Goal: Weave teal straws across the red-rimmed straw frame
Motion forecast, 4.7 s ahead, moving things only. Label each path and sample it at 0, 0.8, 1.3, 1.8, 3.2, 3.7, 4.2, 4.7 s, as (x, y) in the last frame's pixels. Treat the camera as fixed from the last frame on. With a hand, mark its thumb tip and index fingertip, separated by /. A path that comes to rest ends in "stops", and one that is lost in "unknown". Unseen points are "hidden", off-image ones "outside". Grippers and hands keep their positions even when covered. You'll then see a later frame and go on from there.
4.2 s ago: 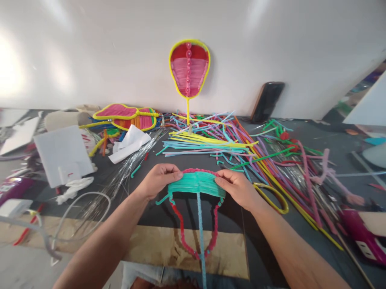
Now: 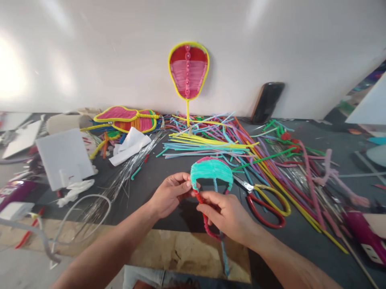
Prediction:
red-rimmed frame with teal weave: (215, 191) (201, 188) (206, 181) (220, 158) (209, 171) (200, 170) (193, 173) (195, 175)
left hand: (193, 183)/(193, 185) (179, 173)/(179, 175) (175, 164)/(177, 157) (187, 185)/(198, 175) (192, 177)/(198, 176) (185, 173)/(187, 177) (196, 186)/(188, 167) (197, 187)/(193, 173)
right hand: (200, 205)/(196, 203) (238, 163)/(233, 158) (232, 167)/(230, 165) (252, 157)/(242, 155) (211, 193)/(202, 191) (217, 177)/(213, 179) (210, 185)/(213, 193) (210, 185)/(217, 195)

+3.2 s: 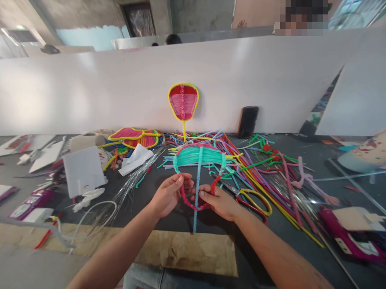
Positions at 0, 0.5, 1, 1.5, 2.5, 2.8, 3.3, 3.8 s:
red-rimmed frame with teal weave: (198, 175) (192, 175) (187, 178) (189, 180) (190, 181) (187, 182) (192, 176) (190, 174)
left hand: (184, 179)/(190, 179) (180, 176)/(181, 180) (189, 188)/(183, 174) (190, 188)/(187, 178) (190, 190)/(189, 179) (172, 171)/(180, 171) (182, 196)/(189, 176) (187, 202)/(190, 173)
right hand: (200, 192)/(194, 192) (206, 181)/(204, 184) (201, 188)/(204, 195) (201, 188)/(208, 197) (212, 175)/(209, 174) (209, 178)/(207, 179) (212, 175)/(211, 175) (213, 181)/(205, 172)

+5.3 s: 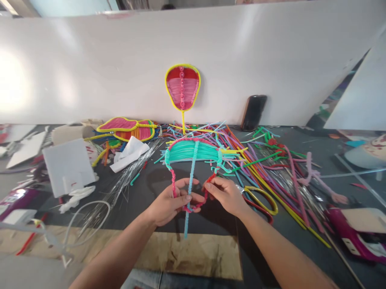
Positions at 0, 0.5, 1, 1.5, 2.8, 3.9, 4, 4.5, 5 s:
red-rimmed frame with teal weave: (192, 172) (191, 171) (190, 170) (180, 163) (193, 219) (190, 220) (190, 220) (190, 220) (192, 215)
left hand: (193, 197)/(197, 183) (190, 194)/(193, 183) (191, 193)/(192, 182) (183, 190)/(182, 168) (190, 279)/(200, 282) (196, 211)/(201, 191) (174, 192)/(182, 180) (160, 210)/(163, 205) (151, 201)/(157, 187)
right hand: (205, 184)/(204, 191) (206, 186)/(204, 189) (206, 185)/(204, 189) (216, 172)/(214, 171) (215, 181)/(206, 177) (211, 189)/(198, 181) (211, 187)/(200, 180) (195, 202)/(192, 192) (196, 209)/(202, 215)

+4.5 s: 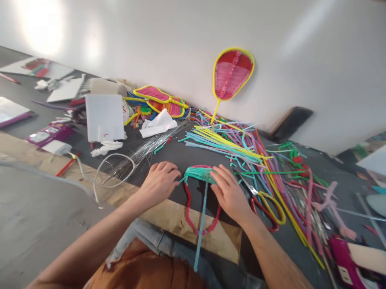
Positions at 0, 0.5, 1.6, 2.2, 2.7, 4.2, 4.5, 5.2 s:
red-rimmed frame with teal weave: (204, 197) (207, 195) (219, 177) (216, 180) (213, 189) (192, 179) (189, 176) (186, 171)
red and yellow handled scissors: (258, 199) (258, 199) (258, 199) (258, 199) (257, 197) (254, 205) (233, 191) (210, 180)
left hand: (178, 181)/(180, 178) (174, 170)/(182, 160) (204, 167)/(202, 170) (204, 170)/(197, 174) (191, 174)/(195, 172) (193, 168)/(199, 153) (191, 164)/(198, 144) (197, 167)/(194, 142)
right hand: (214, 185)/(211, 176) (210, 191)/(213, 199) (207, 179)/(206, 183) (201, 179)/(204, 190) (268, 204)/(264, 196) (246, 209)/(250, 193) (227, 197)/(234, 181) (209, 187)/(214, 172)

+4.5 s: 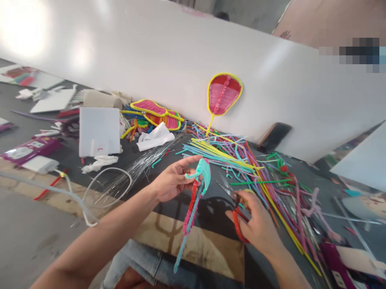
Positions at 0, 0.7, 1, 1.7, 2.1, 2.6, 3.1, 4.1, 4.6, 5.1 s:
red-rimmed frame with teal weave: (197, 191) (194, 188) (198, 191) (201, 191) (223, 193) (225, 207) (224, 208) stops
red and yellow handled scissors: (236, 204) (215, 194) (217, 194) (243, 187) (253, 211) stops
left hand: (196, 179)/(201, 158) (203, 181)/(197, 157) (210, 185)/(203, 160) (214, 179)/(210, 160) (216, 179)/(216, 166) (217, 183)/(213, 190) (217, 186)/(212, 192) (216, 189)/(213, 193) (219, 189)/(216, 195) (220, 191)/(215, 196)
right hand: (230, 210)/(235, 193) (212, 201)/(216, 185) (213, 201)/(218, 182) (242, 195)/(244, 179) (245, 189)/(244, 175) (237, 185)/(230, 180) (236, 186)/(228, 182) stops

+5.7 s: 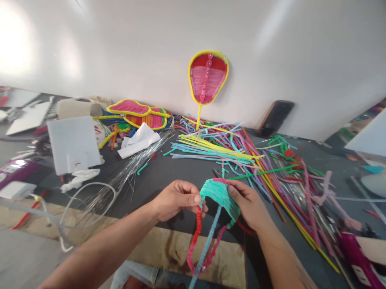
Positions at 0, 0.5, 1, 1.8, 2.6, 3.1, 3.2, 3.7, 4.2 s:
red-rimmed frame with teal weave: (216, 217) (211, 203) (204, 207) (200, 202) (196, 203) stops
bunch of yellow pipe-cleaner straws: (213, 146) (213, 146) (213, 146) (213, 146) (213, 146) (213, 146) (211, 145) (215, 133) (214, 136)
left hand: (201, 199)/(197, 204) (192, 185)/(188, 189) (195, 175)/(194, 182) (187, 170)/(185, 178) (206, 209)/(209, 183) stops
right hand: (228, 187)/(221, 183) (235, 184)/(225, 177) (229, 187)/(220, 181) (231, 184)/(225, 177) (242, 184)/(236, 174) (220, 158)/(215, 151) (216, 154)/(211, 147) (223, 139)/(221, 135) (220, 141)/(217, 137)

